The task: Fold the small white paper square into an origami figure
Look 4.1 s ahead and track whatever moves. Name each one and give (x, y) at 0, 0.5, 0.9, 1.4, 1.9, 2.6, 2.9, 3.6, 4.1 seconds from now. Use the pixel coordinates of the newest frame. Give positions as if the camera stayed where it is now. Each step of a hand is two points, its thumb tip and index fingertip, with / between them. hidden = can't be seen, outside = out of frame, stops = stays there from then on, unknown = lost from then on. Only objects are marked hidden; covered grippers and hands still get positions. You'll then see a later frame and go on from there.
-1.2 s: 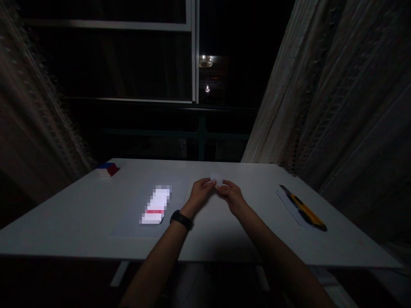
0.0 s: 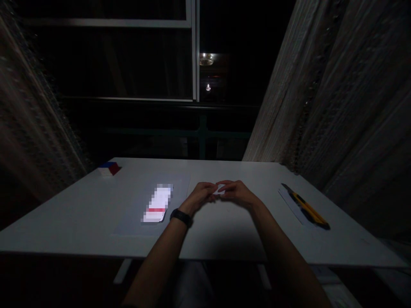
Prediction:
small folded white paper: (219, 190) (217, 184) (216, 184) (218, 185) (218, 181) stops
left hand: (219, 189)/(219, 190) (216, 185)/(217, 186) (216, 184)/(215, 184) (217, 187)/(218, 186) (217, 182)/(218, 181) stops
right hand: (222, 197)/(219, 192) (218, 187)/(218, 187) (216, 187)/(217, 186) (218, 191)/(214, 191) (219, 182)/(220, 183) (220, 179)/(221, 182) stops

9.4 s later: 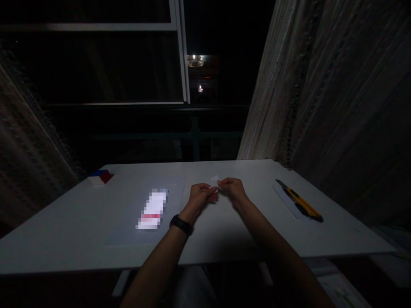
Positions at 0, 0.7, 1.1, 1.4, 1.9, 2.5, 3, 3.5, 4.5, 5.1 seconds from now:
left hand: (218, 188)/(214, 190) (221, 192)/(215, 191) (221, 193)/(214, 191) (221, 195)/(214, 192) (221, 194)/(214, 191) (221, 195)/(214, 193) (221, 195)/(215, 192) (218, 191)/(212, 188) (216, 184)/(219, 195) (219, 187)/(220, 196)
right hand: (217, 182)/(220, 185) (214, 183)/(216, 178) (214, 185)/(215, 178) (213, 184)/(216, 179) (215, 184)/(217, 177) (216, 183)/(217, 178) (217, 180)/(217, 177) stops

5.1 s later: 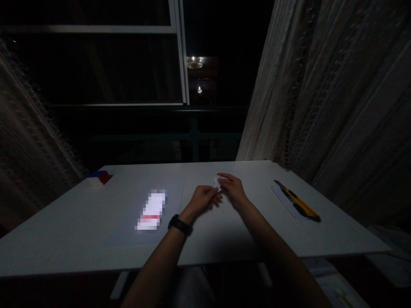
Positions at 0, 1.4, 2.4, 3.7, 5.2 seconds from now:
right hand: (218, 180)/(218, 175) (216, 185)/(218, 174) (214, 188)/(217, 177) (218, 186)/(217, 178) (218, 184)/(218, 178)

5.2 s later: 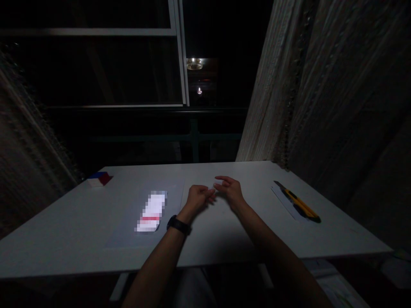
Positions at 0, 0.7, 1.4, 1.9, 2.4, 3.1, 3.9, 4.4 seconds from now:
small folded white paper: (214, 189) (215, 187) (211, 189) (207, 193) (205, 194) (205, 193) (208, 189) (209, 189)
left hand: (216, 190)/(215, 196) (215, 188)/(214, 194) (208, 182)/(207, 190) (205, 189)/(204, 187) (206, 191)/(204, 185) (207, 188)/(205, 185) (206, 187)/(204, 182) (208, 188)/(208, 185)
right hand: (215, 185)/(216, 179) (216, 183)/(217, 180) (209, 190)/(213, 185) (208, 198)/(206, 190) (211, 199)/(205, 192) (210, 197)/(207, 193) (210, 195)/(207, 188) (212, 193)/(210, 188)

